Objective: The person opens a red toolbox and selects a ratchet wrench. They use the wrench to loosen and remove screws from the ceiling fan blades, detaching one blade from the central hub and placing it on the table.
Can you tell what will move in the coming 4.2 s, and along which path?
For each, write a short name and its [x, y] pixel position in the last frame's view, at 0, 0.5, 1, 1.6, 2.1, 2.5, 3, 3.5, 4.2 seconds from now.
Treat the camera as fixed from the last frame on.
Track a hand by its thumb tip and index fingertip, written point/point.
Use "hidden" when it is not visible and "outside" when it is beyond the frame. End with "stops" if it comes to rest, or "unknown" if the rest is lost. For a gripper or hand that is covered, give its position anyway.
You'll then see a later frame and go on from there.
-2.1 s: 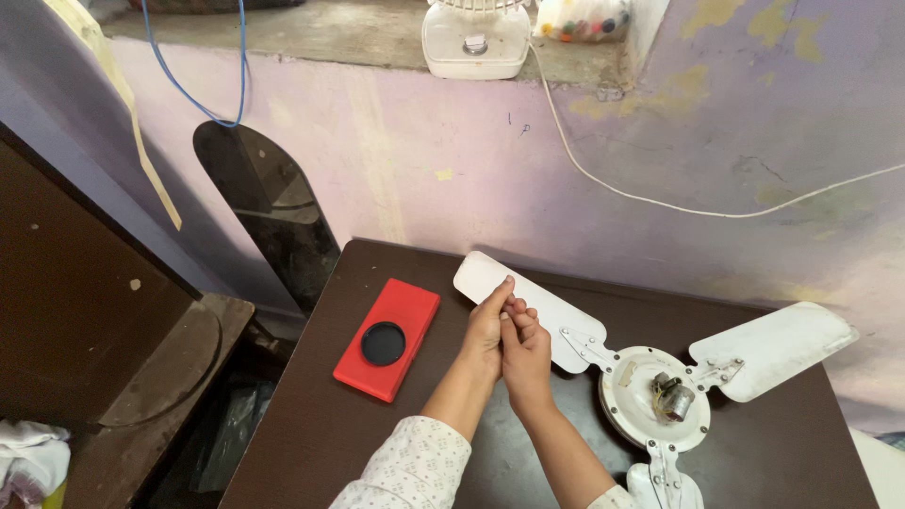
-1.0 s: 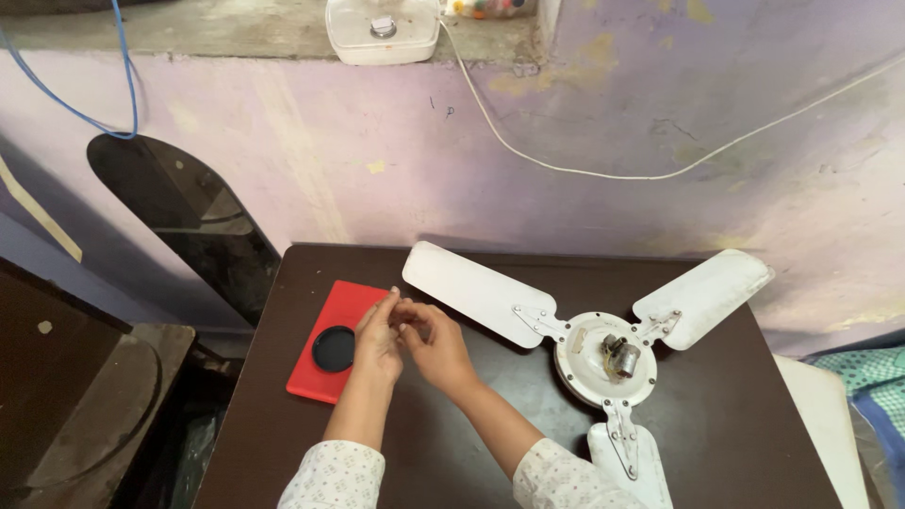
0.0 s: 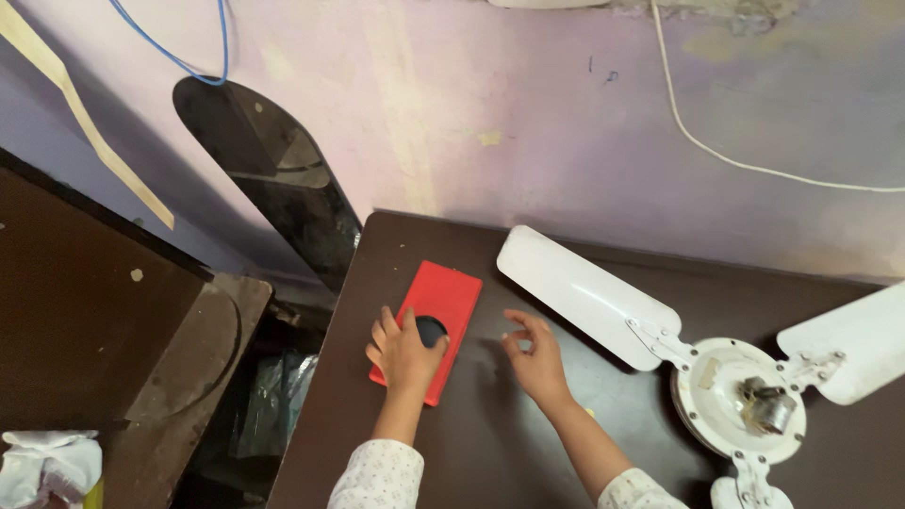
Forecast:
red plastic toolbox: [430, 325] [430, 325] [430, 325] [430, 325] [450, 336] [452, 339] [449, 339] [444, 344] [435, 334]
round black lid: [428, 334] [507, 350] [523, 352] [540, 350] stops
left hand: [444, 341]/[407, 307] [517, 378]/[490, 320] [498, 367]/[472, 296] [472, 365]/[463, 307] [483, 380]/[452, 305] [479, 382]/[448, 307] [475, 386]/[448, 308] [437, 345]/[421, 303] [379, 312]/[371, 314]
right hand: [504, 337]/[507, 313] [521, 360]/[524, 343] [535, 354]/[542, 333] [488, 356]/[497, 340] [474, 353]/[474, 360] [475, 343]/[481, 343] [487, 346]/[487, 350] [474, 332]/[462, 341] [506, 329]/[503, 311]

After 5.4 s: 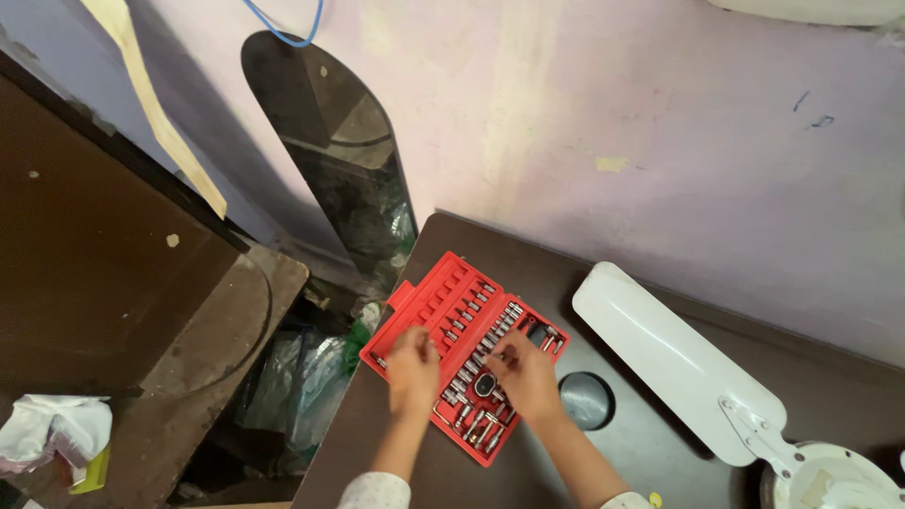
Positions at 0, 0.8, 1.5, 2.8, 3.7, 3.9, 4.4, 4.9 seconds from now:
chrome universal joint socket: hidden hidden hidden [424, 342] [417, 360] stops
left hand: [429, 343]/[428, 334] [400, 328]/[388, 332] [508, 382]/[503, 371] [419, 346]/[414, 340] [494, 376]/[496, 350] [496, 377]/[497, 364] [462, 350]/[467, 338] [433, 352]/[437, 330]
right hand: [487, 359]/[499, 354] [500, 339]/[499, 333] [569, 382]/[568, 367] [501, 374]/[503, 355] [554, 347]/[541, 321] [555, 348]/[551, 334] [507, 336]/[508, 324] [513, 343]/[510, 329]

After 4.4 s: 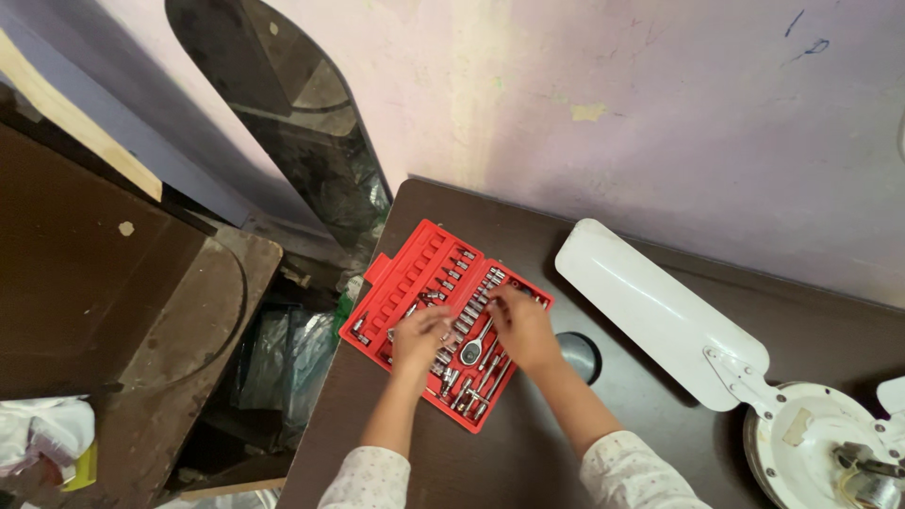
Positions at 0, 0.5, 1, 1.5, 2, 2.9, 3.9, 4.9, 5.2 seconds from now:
black-handled socket screwdriver: [516, 315] [516, 315] [516, 315] [516, 315] [516, 315] [520, 309] [532, 317] [551, 310] [549, 330]
left hand: [447, 325]/[452, 313] [420, 331]/[421, 308] [492, 352]/[489, 338] [520, 330]/[510, 306] [502, 332]/[500, 328] [515, 332]/[506, 326] [528, 337]/[513, 328] [439, 262]/[445, 260] [446, 247]/[449, 244]
right hand: [491, 307]/[492, 295] [498, 314]/[495, 300] [544, 336]/[540, 322] [552, 367]/[550, 351] [529, 321]/[531, 301] [534, 301]/[528, 302] [539, 287]/[544, 295] [574, 307]/[553, 318] [556, 334]/[540, 317]

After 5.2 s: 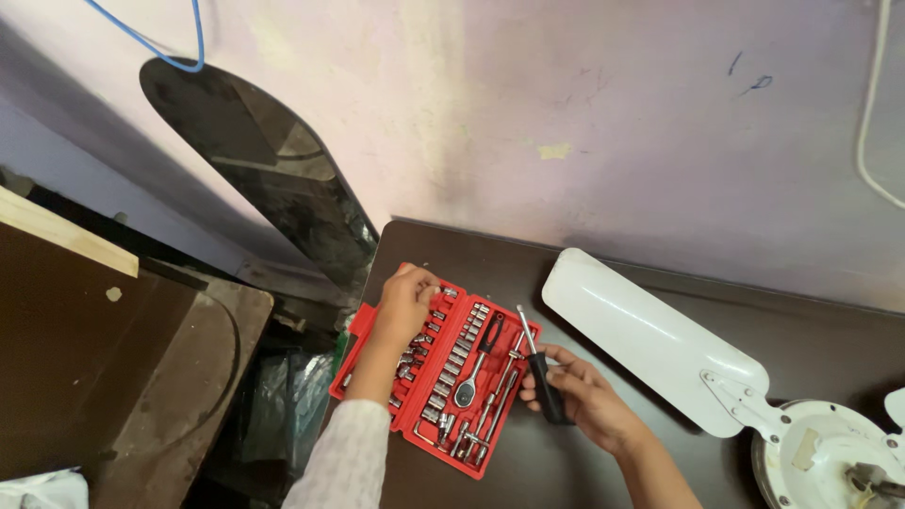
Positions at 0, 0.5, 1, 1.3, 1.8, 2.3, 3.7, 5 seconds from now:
red plastic toolbox: [436, 372] [436, 372] [433, 363] [430, 363] [472, 380] [469, 352] [480, 326] [472, 325]
black-handled socket screwdriver: [542, 373] [581, 396] [558, 412] [539, 413] [549, 414] [594, 419] [731, 481] [518, 388]
small screwdriver bit socket: [444, 291] [535, 374] [344, 335] [342, 335] hidden hidden hidden hidden
left hand: [432, 287]/[435, 284] [532, 375]/[530, 367] [352, 338]/[341, 337] [362, 330]/[339, 336] [507, 434]/[482, 375] [494, 401]/[485, 350] [492, 385]/[492, 375] [495, 399]/[445, 320]
right hand: [551, 371]/[534, 352] [551, 372]/[539, 368] [537, 387]/[533, 392] [522, 385]/[519, 389] [541, 381]/[533, 388] [575, 391]/[570, 394] [700, 455]/[696, 451] [507, 358]/[499, 367]

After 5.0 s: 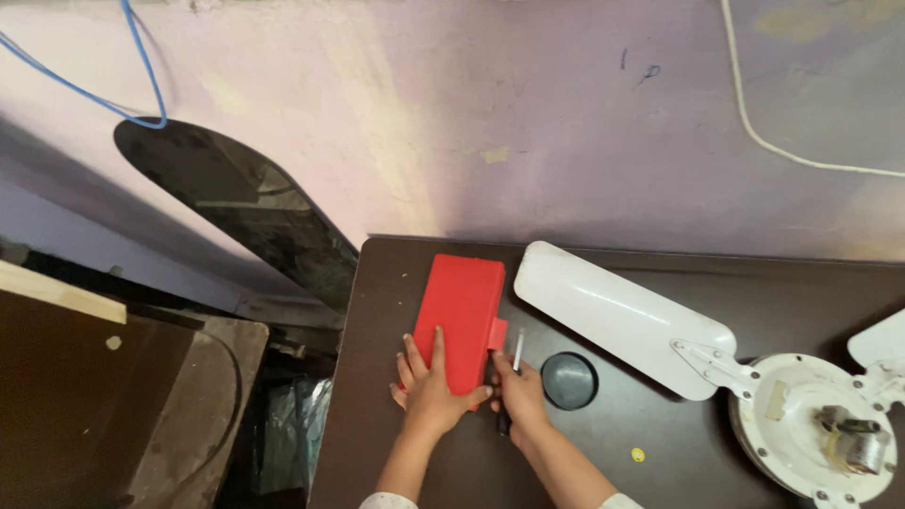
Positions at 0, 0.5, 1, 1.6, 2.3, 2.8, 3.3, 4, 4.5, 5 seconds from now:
black-handled socket screwdriver: [511, 382] [624, 405] [707, 466] outside outside outside [835, 500] [732, 408] [745, 444] [790, 484]
small screwdriver bit socket: hidden hidden hidden [766, 497] [714, 422] [732, 427] [689, 393] [653, 337] [631, 341] [669, 380]
left hand: [488, 395]/[432, 327] [513, 364]/[471, 324] [667, 432]/[666, 422] [754, 480]/[764, 463] [698, 407]/[696, 402] [721, 420]/[717, 414] [687, 381]/[680, 379] [646, 325]/[647, 326] [617, 330]/[628, 327] [669, 362]/[671, 357]
right hand: [498, 355]/[492, 365] [599, 391]/[590, 370] [688, 475]/[738, 382] [835, 503]/[748, 474] outside/[816, 485] outside/[866, 508] outside/[796, 456] [726, 425]/[714, 388] [736, 466]/[736, 414] [777, 501]/[765, 441]

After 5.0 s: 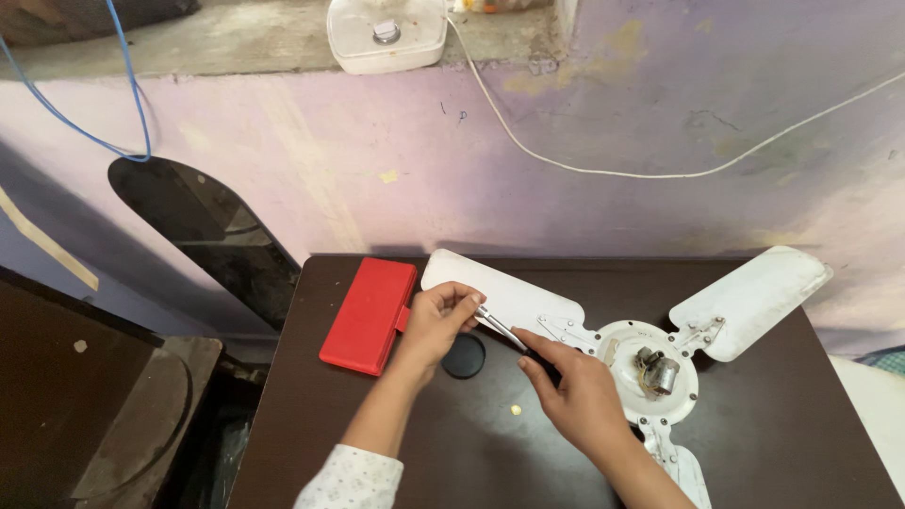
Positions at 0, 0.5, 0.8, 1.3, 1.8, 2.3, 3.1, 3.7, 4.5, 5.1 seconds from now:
black-handled socket screwdriver: [530, 353] [539, 357] [540, 360] [544, 383] [637, 408] [632, 365] [625, 365] [618, 366] [610, 360] [610, 362]
small screwdriver bit socket: [481, 312] [487, 324] [488, 328] [490, 322] [612, 337] [587, 338] [588, 354] stops
left hand: [477, 299]/[484, 299] [482, 315]/[486, 320] [485, 315]/[490, 320] [498, 333]/[509, 322] [505, 357]/[515, 354] [540, 372]/[540, 373] [564, 373]/[570, 380] [547, 363]/[562, 371] stops
right hand: [522, 363]/[518, 330] [540, 370]/[531, 340] [528, 368]/[522, 339] [542, 380]/[535, 372] [654, 397]/[630, 394] [631, 374]/[638, 364] [621, 371]/[628, 363] [612, 362]/[635, 368] [605, 355]/[627, 352] [606, 368]/[628, 366]

